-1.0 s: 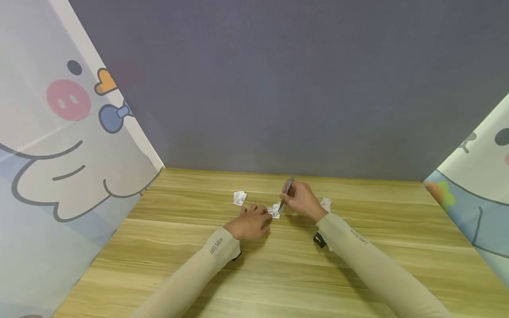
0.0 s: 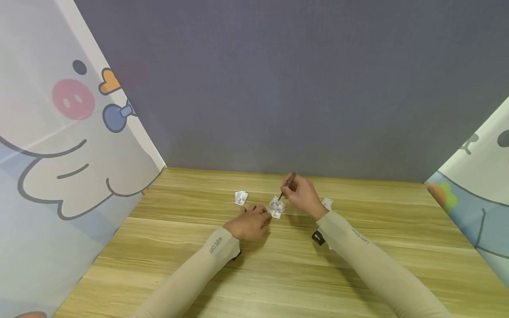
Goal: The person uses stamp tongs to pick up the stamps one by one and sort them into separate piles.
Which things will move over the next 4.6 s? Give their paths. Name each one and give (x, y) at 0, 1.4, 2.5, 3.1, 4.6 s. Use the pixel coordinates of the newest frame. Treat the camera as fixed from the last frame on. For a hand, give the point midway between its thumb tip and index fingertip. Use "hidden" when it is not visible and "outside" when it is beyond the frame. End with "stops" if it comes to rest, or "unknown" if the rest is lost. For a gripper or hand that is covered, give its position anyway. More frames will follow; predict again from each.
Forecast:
metal stamp tongs: (287, 185) (250, 180) (278, 184) (287, 189) (259, 174)
white printed stamp: (276, 203) (240, 195) (239, 197) (239, 199) hidden
white printed stamp: (276, 212) (276, 212) (276, 212) (279, 208) (245, 192)
left hand: (271, 226) (241, 212) (263, 219) (277, 225) (242, 208)
right hand: (283, 190) (246, 182) (274, 186) (283, 193) (254, 177)

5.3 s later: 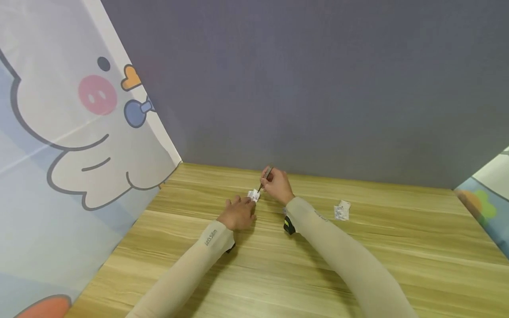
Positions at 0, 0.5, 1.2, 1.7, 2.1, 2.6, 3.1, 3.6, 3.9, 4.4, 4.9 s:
metal stamp tongs: (265, 179) (280, 179) (305, 190) (304, 190) (319, 181) (354, 186) (352, 190) (356, 188) (340, 190) (310, 191) (305, 192)
pale beige stamp: (292, 210) (292, 210) (292, 210) (293, 208) (304, 202) (342, 209) (343, 212) (343, 212) (341, 214) hidden hidden
left hand: (255, 214) (257, 212) (289, 226) (290, 226) (292, 225) (322, 227) (337, 232) (335, 230) (320, 223) (287, 226) (286, 228)
right hand: (261, 180) (275, 180) (302, 192) (300, 192) (315, 183) (350, 190) (348, 195) (351, 191) (336, 192) (306, 194) (300, 196)

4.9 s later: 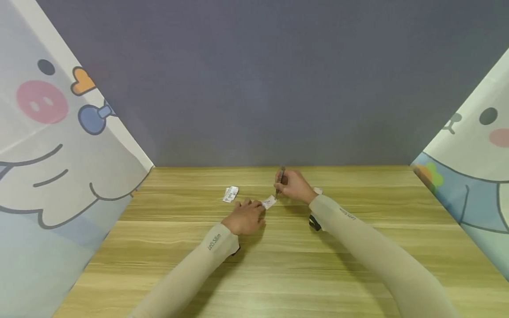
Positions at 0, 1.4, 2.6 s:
metal stamp tongs: (280, 182) (323, 176) (298, 179)
pale beige stamp: (269, 202) (315, 197) (315, 202)
left hand: (265, 219) (311, 213) (293, 204)
right hand: (275, 186) (320, 180) (296, 181)

